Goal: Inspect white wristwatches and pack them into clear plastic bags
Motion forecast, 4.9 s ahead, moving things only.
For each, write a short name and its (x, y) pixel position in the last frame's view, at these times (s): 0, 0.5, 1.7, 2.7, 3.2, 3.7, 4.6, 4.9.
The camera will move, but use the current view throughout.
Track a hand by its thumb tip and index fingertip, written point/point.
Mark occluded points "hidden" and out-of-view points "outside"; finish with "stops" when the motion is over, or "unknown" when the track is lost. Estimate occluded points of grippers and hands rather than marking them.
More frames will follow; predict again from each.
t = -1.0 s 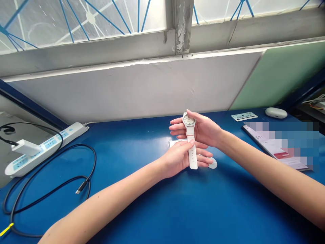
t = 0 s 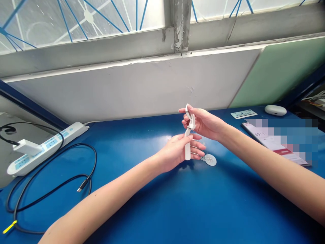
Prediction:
white wristwatch: (190, 127) (193, 128) (191, 116) (191, 129) (191, 129) (190, 129) (187, 117) (189, 126)
left hand: (198, 134)/(201, 139) (203, 138)/(212, 147) (195, 129)/(203, 130) (202, 134)/(206, 144) (202, 133)/(205, 145) (197, 131)/(204, 143) (193, 125)/(195, 131) (185, 132)/(189, 124)
right hand: (187, 105)/(180, 112) (185, 114)/(172, 114) (189, 103)/(184, 102) (189, 102)/(175, 114) (191, 100)/(173, 114) (192, 99)/(175, 114) (200, 89)/(179, 104) (194, 130)/(184, 118)

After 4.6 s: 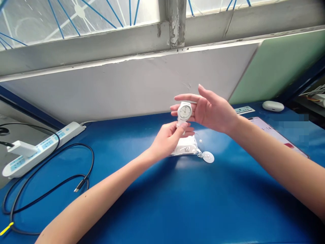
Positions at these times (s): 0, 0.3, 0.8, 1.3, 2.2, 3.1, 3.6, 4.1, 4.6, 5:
white wristwatch: (184, 114) (187, 124) (199, 141) (206, 135) (200, 138) hidden hidden hidden hidden hidden
left hand: (190, 123)/(193, 128) (183, 130)/(186, 122) (197, 147)/(199, 135) (197, 160)/(190, 130) (194, 153)/(190, 135) (194, 153)/(190, 137) (194, 153)/(190, 137) (190, 150)/(191, 136) (194, 152)/(188, 135) (192, 153)/(188, 134)
right hand: (196, 85)/(175, 101) (191, 128)/(181, 116) (208, 149)/(197, 139) (217, 138)/(209, 132) (211, 146)/(202, 140) (209, 147)/(195, 145) (205, 158)/(195, 145) (208, 145)/(200, 136) (205, 153)/(195, 142) (204, 152)/(193, 144)

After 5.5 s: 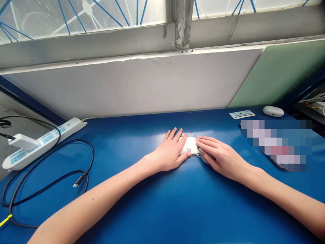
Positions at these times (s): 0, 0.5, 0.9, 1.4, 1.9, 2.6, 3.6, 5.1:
white wristwatch: hidden hidden hidden hidden hidden (205, 139) (192, 145) (189, 144)
clear plastic bag with white card and round tag: (189, 145) (189, 146) (189, 145) (189, 145) (194, 149) (206, 143) (193, 148) (190, 147)
left hand: (192, 154)/(188, 135) (192, 154)/(188, 135) (192, 154)/(188, 136) (193, 156)/(189, 136) (195, 159)/(197, 140) (191, 160)/(188, 126) (192, 166)/(189, 134) (186, 165)/(181, 134)
right hand: (202, 152)/(194, 145) (197, 163)/(192, 143) (194, 171)/(192, 142) (204, 147)/(195, 141) (206, 144)/(197, 142) (213, 128)/(208, 129) (203, 161)/(196, 132) (198, 159)/(193, 131)

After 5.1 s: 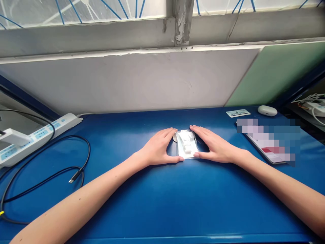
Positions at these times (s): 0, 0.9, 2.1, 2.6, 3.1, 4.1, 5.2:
clear plastic bag with white card and round tag: (187, 144) (187, 144) (187, 144) (186, 142) (184, 138) (186, 142) (186, 141)
left hand: (183, 162)/(179, 131) (183, 161)/(180, 131) (183, 164)/(178, 129) (178, 155)/(180, 131) (173, 142)/(176, 132) (178, 157)/(177, 132) (177, 156)/(174, 133)
right hand: (195, 156)/(190, 129) (197, 158)/(191, 128) (197, 158)/(191, 127) (197, 147)/(192, 128) (202, 137)/(200, 138) (200, 153)/(195, 132) (200, 154)/(194, 129)

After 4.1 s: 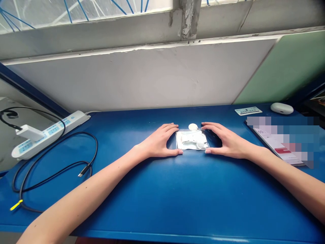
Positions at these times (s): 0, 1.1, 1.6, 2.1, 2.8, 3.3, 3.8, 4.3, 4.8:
clear plastic bag with white card and round tag: (192, 140) (191, 139) (191, 139) (191, 139) (197, 131) (192, 137) stops
left hand: (183, 155)/(182, 130) (182, 154)/(179, 131) (182, 152)/(180, 130) (182, 151)/(181, 130) (181, 148)/(180, 124) (180, 149)/(179, 127) (181, 149)/(179, 129) (183, 152)/(179, 129) (183, 153)/(179, 132)
right hand: (206, 151)/(201, 130) (206, 152)/(200, 127) (206, 152)/(199, 126) (207, 152)/(200, 124) (213, 128)/(210, 122) (207, 134)/(200, 125) (204, 148)/(199, 125) (207, 141)/(199, 127) (198, 140)/(194, 128)

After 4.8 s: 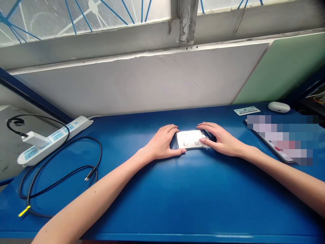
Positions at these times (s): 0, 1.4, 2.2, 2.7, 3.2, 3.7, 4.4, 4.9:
right hand: (200, 140)/(196, 129) (207, 137)/(195, 127) (205, 138)/(199, 134) (206, 141)/(198, 135) (203, 143)/(198, 138) (202, 142)/(198, 139) (203, 140)/(198, 137) (204, 139)/(199, 135)

